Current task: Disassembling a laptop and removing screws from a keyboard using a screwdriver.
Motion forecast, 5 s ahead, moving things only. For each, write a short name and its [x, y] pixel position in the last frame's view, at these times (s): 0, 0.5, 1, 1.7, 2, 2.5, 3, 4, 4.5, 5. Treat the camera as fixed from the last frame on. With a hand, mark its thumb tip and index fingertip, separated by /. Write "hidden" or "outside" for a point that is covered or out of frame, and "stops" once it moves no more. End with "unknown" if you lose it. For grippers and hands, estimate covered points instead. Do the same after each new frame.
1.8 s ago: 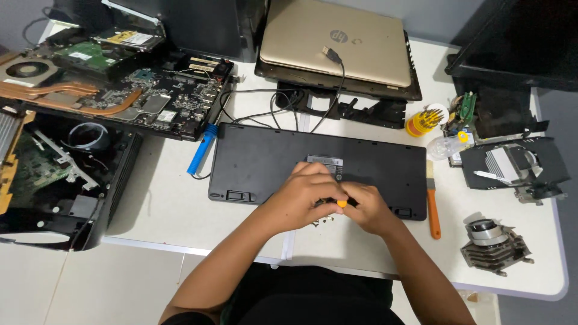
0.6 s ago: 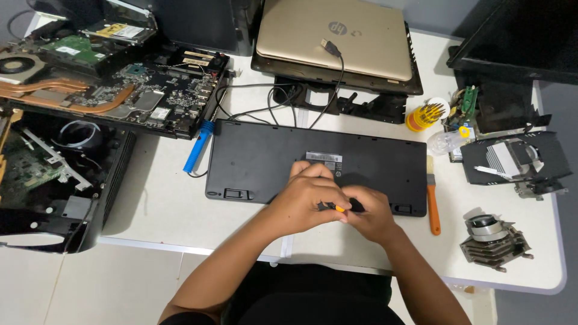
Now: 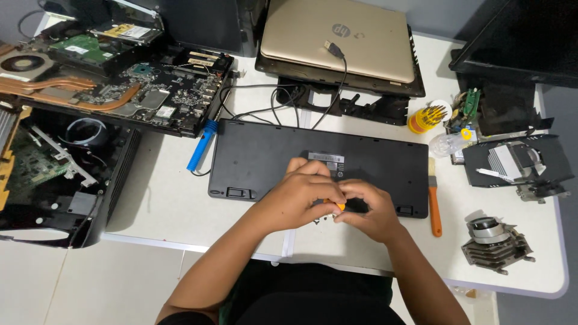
orange and black screwdriver: [340, 206] [332, 199] [335, 196] [336, 191] [335, 194] [347, 188] [370, 175] [290, 195] [281, 197] [283, 194]
left hand: [341, 211]/[338, 207] [337, 194]/[335, 180] [331, 203]/[335, 194] [332, 202]/[334, 192] [331, 203]/[330, 192] [321, 200]/[323, 197] [315, 206]/[318, 201] [277, 203]/[281, 167] stops
right hand: [332, 214]/[339, 188] [340, 197]/[339, 188] [335, 202]/[333, 191] [336, 198]/[337, 190] [331, 198]/[336, 184] [350, 190]/[359, 178] [380, 177]/[396, 162] [298, 199]/[293, 191] [282, 213]/[279, 202] [284, 206]/[285, 198]

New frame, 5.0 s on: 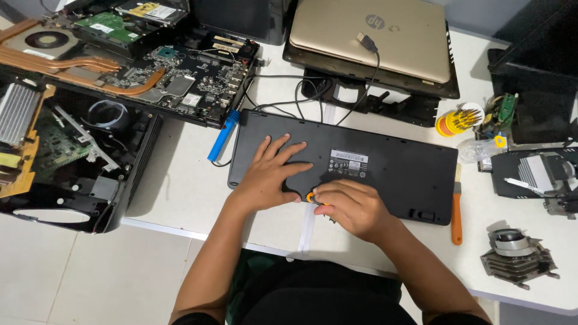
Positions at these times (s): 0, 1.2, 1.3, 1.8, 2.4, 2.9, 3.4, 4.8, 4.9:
left hand: [299, 203]/[307, 169] [314, 205]/[319, 200] [315, 206]/[318, 197] [315, 206]/[315, 195] [318, 203]/[320, 199] [313, 203]/[317, 197] [313, 204]/[313, 199] [299, 205]/[307, 193] [300, 205]/[306, 194]
right hand: [314, 209]/[314, 200] [320, 206]/[314, 199] [317, 210]/[315, 199] [317, 209]/[311, 204] [324, 202]/[316, 197] [324, 198]/[313, 192] [322, 206]/[313, 203] stops

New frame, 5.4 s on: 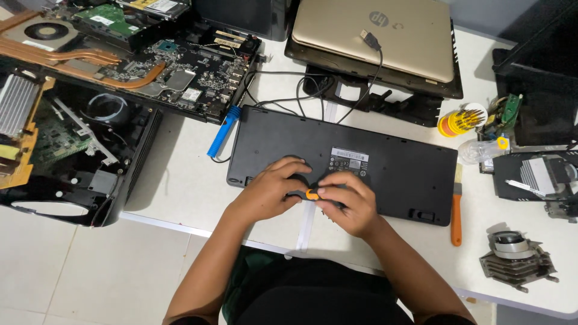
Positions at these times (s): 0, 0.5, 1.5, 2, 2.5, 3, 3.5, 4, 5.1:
orange and black screwdriver: [313, 194] [316, 189] [321, 190] [329, 185] [321, 188] [314, 190] [316, 194] [320, 190] [321, 182]
right hand: [318, 201]/[318, 190] [322, 198]/[319, 191] [319, 196]/[318, 183] [325, 186]/[331, 172] [318, 191]/[322, 175] [320, 196]/[311, 184] [325, 198]/[314, 189] [330, 195]/[318, 179] [320, 189]/[325, 164]

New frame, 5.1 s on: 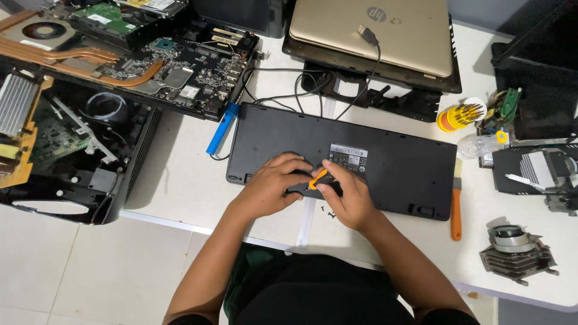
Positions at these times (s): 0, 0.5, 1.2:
orange and black screwdriver: [320, 178] [327, 166] [328, 167]
right hand: [319, 185]/[323, 160] [327, 169]/[336, 142] [328, 170]/[339, 142]

